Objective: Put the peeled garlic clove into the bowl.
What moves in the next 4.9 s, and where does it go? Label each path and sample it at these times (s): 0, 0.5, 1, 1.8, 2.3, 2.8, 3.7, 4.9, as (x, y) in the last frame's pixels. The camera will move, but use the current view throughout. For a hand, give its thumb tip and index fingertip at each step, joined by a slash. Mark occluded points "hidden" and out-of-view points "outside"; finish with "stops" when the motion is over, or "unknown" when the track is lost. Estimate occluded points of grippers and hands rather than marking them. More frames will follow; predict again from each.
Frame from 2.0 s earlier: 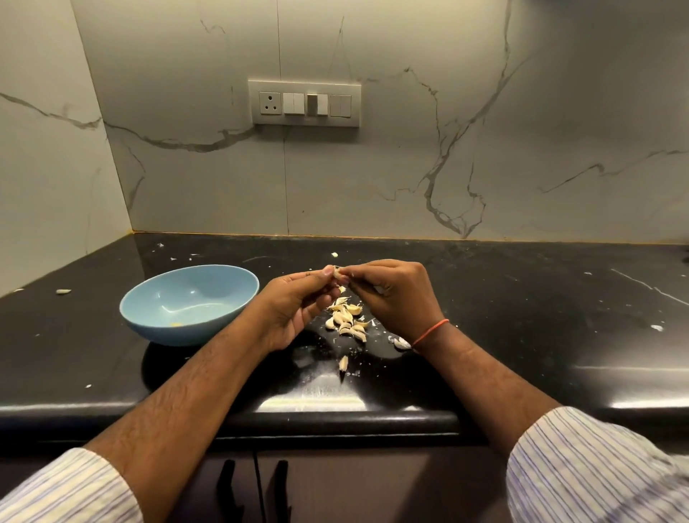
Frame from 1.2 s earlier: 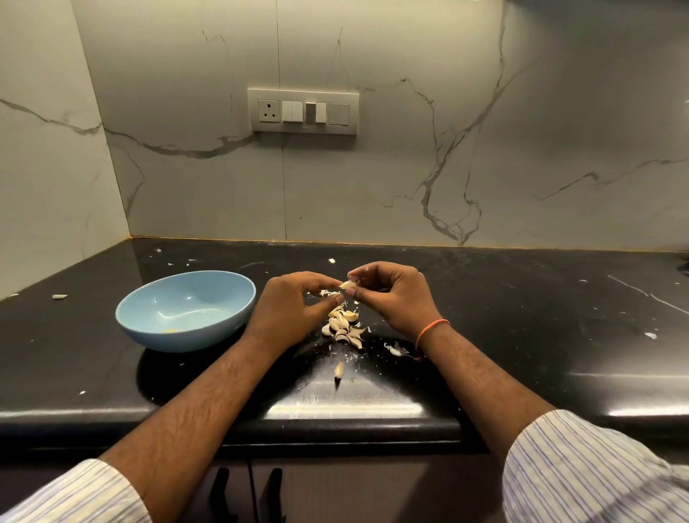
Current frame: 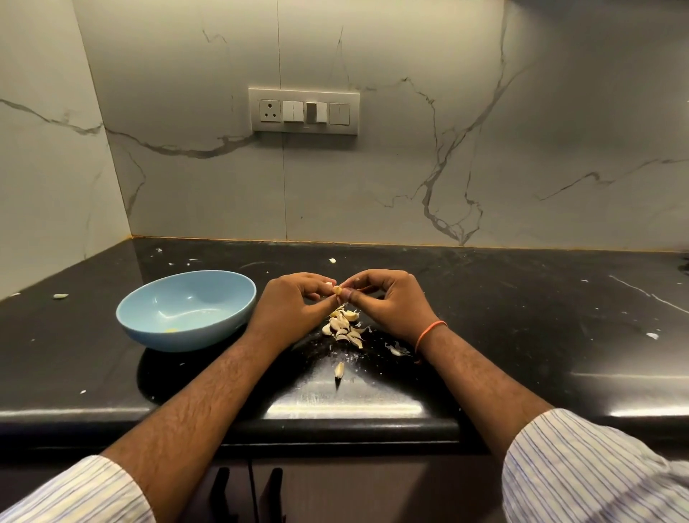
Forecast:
small yellowish garlic clove: (338, 290) (343, 286) (343, 285) (348, 278) (343, 288) (348, 275) (282, 266) (187, 327)
left hand: (342, 297)/(341, 289) (333, 287)/(335, 283) (334, 290)/(339, 282) (324, 304)/(337, 291) (334, 291)/(337, 281) (334, 293)/(337, 287) (262, 261)/(264, 258) (322, 298)/(340, 290)
right hand: (345, 294)/(343, 289) (350, 291)/(350, 280) (351, 292)/(351, 278) (356, 283)/(353, 279) (349, 294)/(348, 285) (355, 279)/(354, 275) (289, 269)/(292, 269) (365, 311)/(358, 301)

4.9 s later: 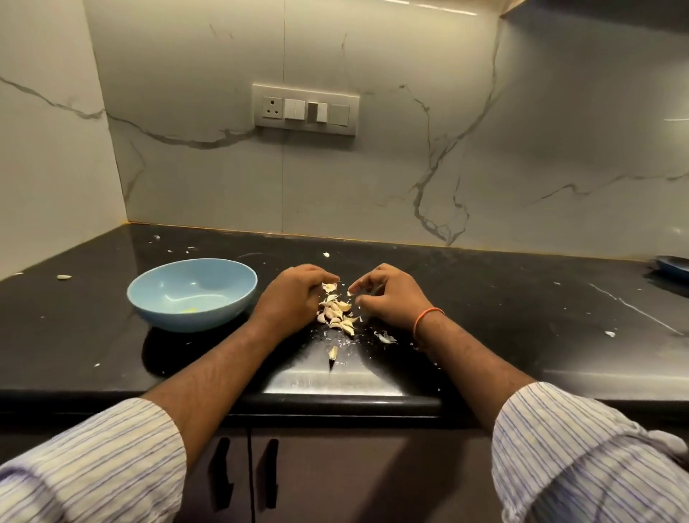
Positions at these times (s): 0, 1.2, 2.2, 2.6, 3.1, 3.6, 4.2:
pale garlic clove: hidden (339, 292) (343, 287) (331, 288) (334, 286) (331, 288) (334, 270)
left hand: (318, 289)/(335, 283) (341, 292)/(338, 291) (341, 288)/(343, 280) (321, 280)/(332, 285) (330, 278)/(338, 291) (336, 290)/(339, 278) (332, 275)/(330, 271)
right hand: (357, 303)/(351, 294) (346, 289)/(345, 279) (343, 295)/(348, 276) (352, 291)/(349, 279) (362, 285)/(359, 282) (357, 284)/(355, 280) (338, 280)/(339, 268)

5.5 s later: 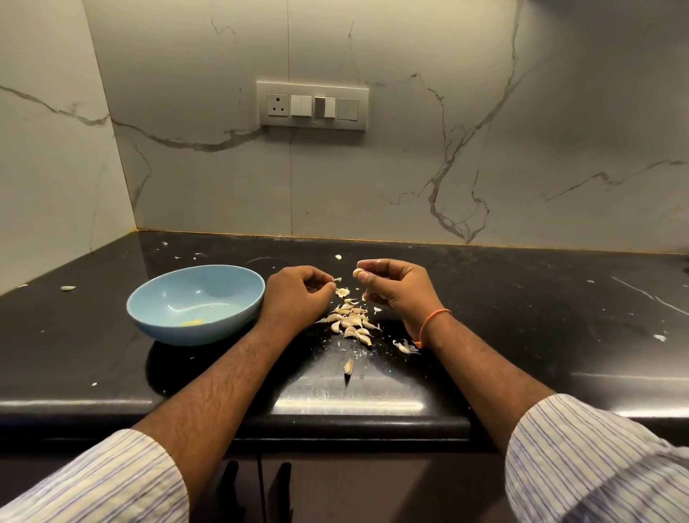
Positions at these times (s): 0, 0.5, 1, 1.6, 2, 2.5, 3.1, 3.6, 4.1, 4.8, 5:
pale garlic clove: (358, 273) (349, 284) (349, 285) (349, 280) (348, 280) (347, 284) (345, 284) (351, 275) stops
left hand: (330, 283)/(332, 279) (320, 287)/(338, 281) (328, 286)/(339, 273) (345, 282)/(348, 276) (344, 281)/(343, 284) (339, 284)/(342, 294) (339, 284)/(340, 289) (352, 282)/(351, 279) (344, 286)/(350, 284) (348, 284)/(347, 277) (345, 281)/(345, 274)
right hand: (359, 277)/(359, 269) (352, 285)/(356, 281) (353, 286)/(356, 281) (354, 283)/(356, 275) (352, 285)/(356, 274) (353, 286)/(355, 279) stops

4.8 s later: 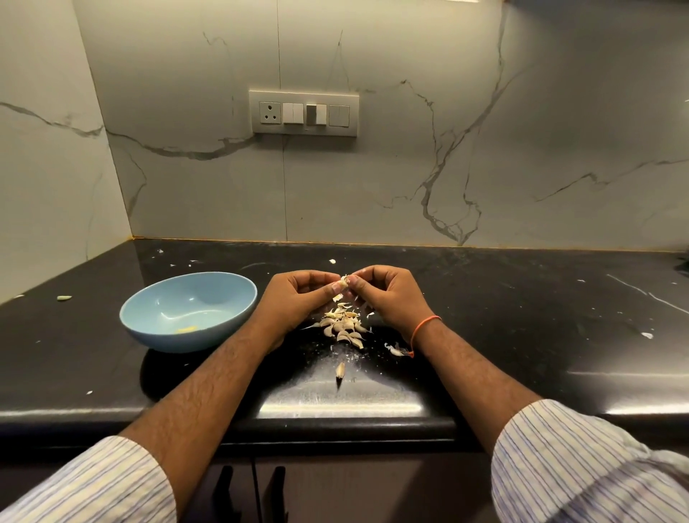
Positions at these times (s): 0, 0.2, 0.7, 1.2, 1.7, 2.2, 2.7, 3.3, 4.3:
left hand: (339, 288)/(339, 281) (336, 285)/(337, 279) (336, 283)/(339, 279) (333, 284)/(334, 277) (339, 292)/(340, 282) (337, 290)/(340, 282) (331, 282)/(335, 278) (338, 293)/(335, 281) (329, 298)/(337, 282)
right hand: (352, 282)/(349, 282) (348, 285)/(346, 285) (352, 281)/(350, 285) (355, 293)/(353, 283) (345, 290)/(345, 283) (350, 287)/(349, 284) (365, 293)/(353, 284) (343, 291)/(344, 283) (352, 275)/(353, 276)

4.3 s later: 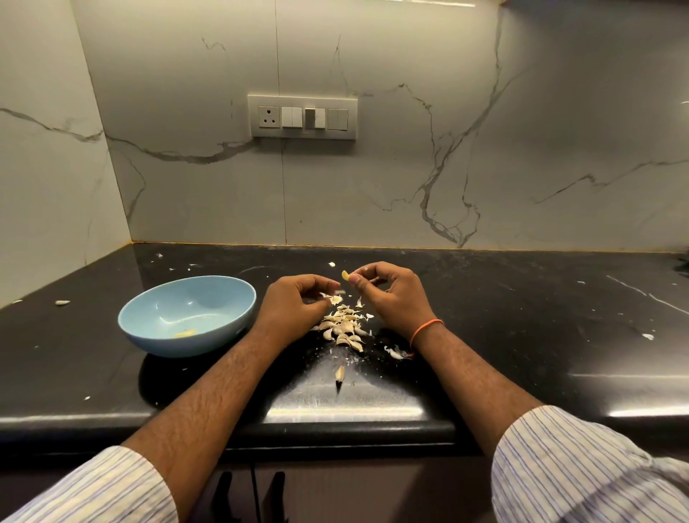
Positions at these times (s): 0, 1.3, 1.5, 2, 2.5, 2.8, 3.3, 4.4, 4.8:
pale garlic clove: (346, 276) (234, 296) (224, 303) (200, 319) stops
whitish garlic clove: hidden hidden hidden hidden hidden (353, 343) (347, 302) (338, 279) (336, 296)
left hand: (328, 302)/(337, 285) (202, 280)/(199, 263) (212, 278)/(211, 259) (327, 299)/(332, 285) (295, 297)/(317, 275) (298, 300)/(320, 276) (341, 307)/(340, 301) (335, 294)/(336, 294) (336, 296)/(335, 304)
right hand: (352, 278)/(353, 279) (228, 296)/(234, 295) (251, 285)/(251, 284) (377, 297)/(372, 299) (356, 326)/(360, 328) (353, 340)/(367, 343) (351, 298)/(354, 294) (338, 289)/(340, 286) (337, 303)/(339, 297)

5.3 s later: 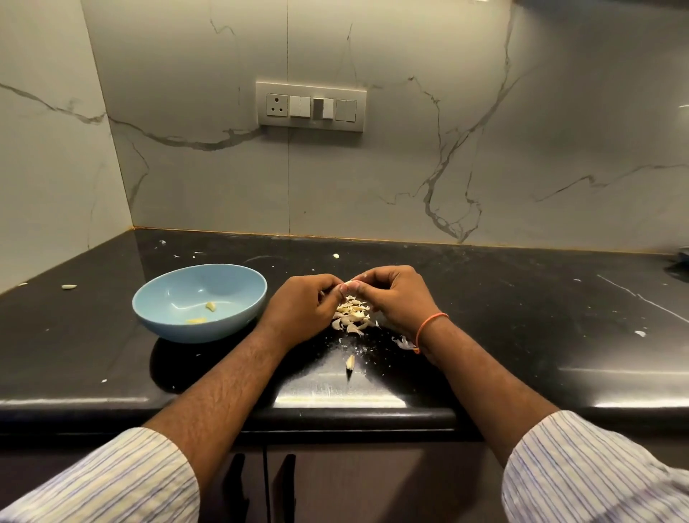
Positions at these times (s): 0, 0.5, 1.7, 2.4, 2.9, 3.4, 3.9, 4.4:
whitish garlic clove: (347, 286) (338, 287) (342, 275) (353, 258) (344, 280) (344, 279) (347, 284) (344, 287)
left hand: (347, 285)/(348, 289) (336, 283)/(341, 277) (338, 275)/(343, 286) (337, 272)/(344, 281) (338, 282)/(339, 272) (338, 285)/(339, 277) (338, 285)/(341, 283) (335, 285)/(340, 283)
right hand: (350, 285)/(351, 285) (385, 287)/(386, 290) (345, 280)/(348, 271) (357, 267)/(356, 265) (346, 285)/(346, 280) (350, 280)/(348, 279) (351, 279)/(354, 288) (350, 285)/(351, 294)

